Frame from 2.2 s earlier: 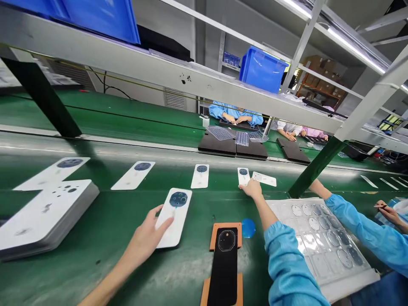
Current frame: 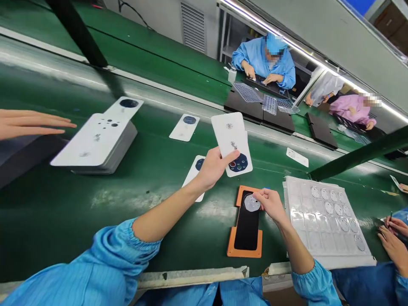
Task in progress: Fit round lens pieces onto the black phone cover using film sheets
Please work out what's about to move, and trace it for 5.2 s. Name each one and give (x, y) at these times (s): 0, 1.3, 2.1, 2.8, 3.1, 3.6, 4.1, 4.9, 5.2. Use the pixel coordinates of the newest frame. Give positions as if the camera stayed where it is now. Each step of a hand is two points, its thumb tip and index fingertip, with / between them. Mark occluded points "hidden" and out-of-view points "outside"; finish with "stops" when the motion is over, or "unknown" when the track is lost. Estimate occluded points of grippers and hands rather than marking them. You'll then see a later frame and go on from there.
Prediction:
white phone back cover: (231, 144) (249, 166) (262, 181) (260, 180) (265, 188) (268, 192) (250, 169) (255, 220) (252, 222)
round blue protective film: (238, 162) (259, 179) hidden hidden hidden hidden (268, 181) hidden hidden
left hand: (241, 152)/(242, 148) (259, 175)/(256, 177) (261, 186)/(266, 178) (258, 184)/(264, 179) (263, 195)/(269, 180) (261, 200)/(269, 181) (246, 171)/(251, 172) (242, 214)/(255, 208) (237, 216)/(248, 207)
right hand: (253, 192)/(257, 200) (261, 186)/(259, 184) (267, 183)/(262, 182) (267, 184)/(263, 182) (268, 184)/(265, 181) (268, 185)/(264, 182) (273, 189)/(270, 190) (264, 218)/(256, 206) (262, 216)/(253, 206)

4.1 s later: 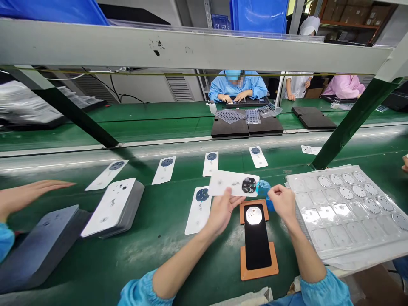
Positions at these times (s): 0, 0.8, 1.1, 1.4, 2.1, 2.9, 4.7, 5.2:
white phone back cover: (234, 184) (257, 231) (256, 234) (256, 234) (256, 239) (289, 198) (271, 158) (271, 158)
left hand: (231, 186)/(240, 185) (245, 229)/(256, 219) (243, 233)/(251, 220) (245, 241)/(251, 221) (246, 246)/(251, 228) (260, 209)/(260, 212) unknown
right hand: (270, 193)/(268, 196) (269, 226)/(257, 217) (268, 225)/(255, 217) (269, 235)/(257, 219) (268, 246)/(257, 224) (281, 203)/(280, 197) (303, 193)/(300, 187) (406, 215)/outside

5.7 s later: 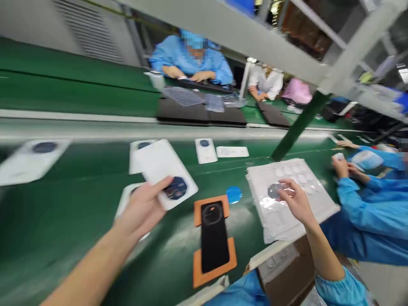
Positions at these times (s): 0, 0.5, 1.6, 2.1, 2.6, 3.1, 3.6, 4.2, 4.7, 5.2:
white phone back cover: (166, 173) (152, 172) (191, 194) (201, 194) (191, 187) (189, 200) (215, 233) (214, 239) (215, 236) (249, 195)
round lens piece: (275, 191) (210, 214) (210, 216) (210, 216) (210, 216) (210, 216) hidden hidden hidden hidden
left hand: (176, 177)/(177, 174) (163, 174)/(167, 172) (189, 194)/(205, 192) (195, 202)/(205, 184) (185, 191)/(199, 187) (183, 213)/(197, 199) (200, 234)/(215, 219) (199, 244)/(208, 224) (201, 255)/(210, 220) (219, 211)/(210, 220)
right hand: (278, 191)/(278, 183) (211, 225)/(206, 223) (204, 194)/(204, 195) (207, 190)/(204, 192) (218, 184)/(216, 187) (243, 197)/(243, 198) (229, 226)/(216, 221) (232, 236)/(215, 221) (233, 235)/(214, 229) (232, 208)/(234, 198)

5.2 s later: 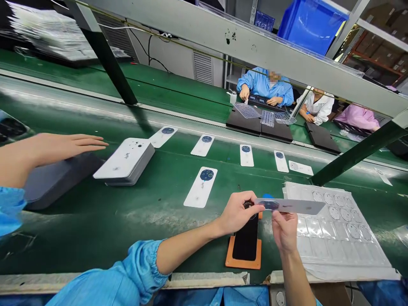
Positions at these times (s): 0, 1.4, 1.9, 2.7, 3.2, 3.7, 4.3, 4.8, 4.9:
white phone back cover: (288, 206) (281, 157) stops
white phone back cover: (281, 162) (273, 185) (259, 178) (235, 166) (227, 161) (233, 170) (249, 185) (252, 190) (252, 190)
round lens piece: hidden hidden (354, 228) (296, 210) (246, 209) stops
left hand: (264, 206)/(255, 211) (260, 187)/(262, 187) unknown
right hand: (273, 209)/(275, 202) (281, 190)/(281, 192) (359, 233)/(363, 236) (297, 212)/(297, 206) (252, 220)/(244, 214) (255, 208)/(250, 204) (257, 190)/(256, 188) stops

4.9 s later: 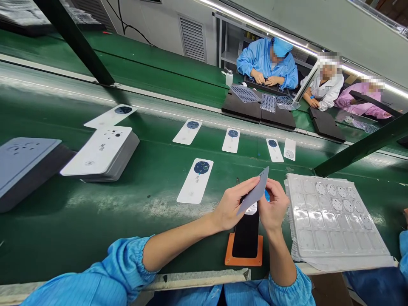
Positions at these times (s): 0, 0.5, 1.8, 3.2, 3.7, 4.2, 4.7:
white phone back cover: (254, 191) (257, 192) (255, 224) (265, 196) (270, 200) (259, 222) (310, 217)
left hand: (256, 198)/(263, 179) (257, 200)/(264, 179) (236, 217)/(251, 211) unknown
right hand: (261, 186)/(258, 183) (262, 185)/(259, 185) (261, 218)/(253, 209) (258, 227)/(258, 212) (261, 231)/(260, 211) (254, 242)/(255, 209) (292, 211)/(289, 203)

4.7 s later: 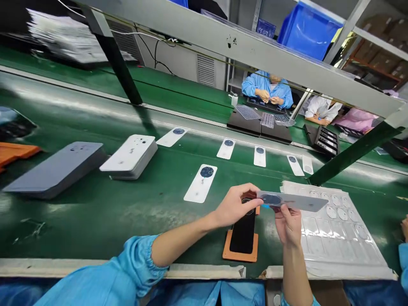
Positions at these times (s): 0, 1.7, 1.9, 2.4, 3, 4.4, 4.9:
white phone back cover: (291, 201) hidden (292, 167) stops
white phone back cover: (295, 166) (278, 155) (231, 173) (199, 183) stops
white phone back cover: (260, 156) (260, 156) (260, 156) (266, 155) (272, 154) (216, 191) (237, 171)
left hand: (262, 201)/(262, 195) (245, 178)/(246, 175) (228, 165)/(229, 167) (199, 180)/(198, 168) (199, 170)/(200, 164) (211, 192)/(218, 184) (244, 177)/(239, 176)
right hand: (282, 205)/(280, 199) (275, 160)/(278, 164) (237, 177)/(242, 182) unknown

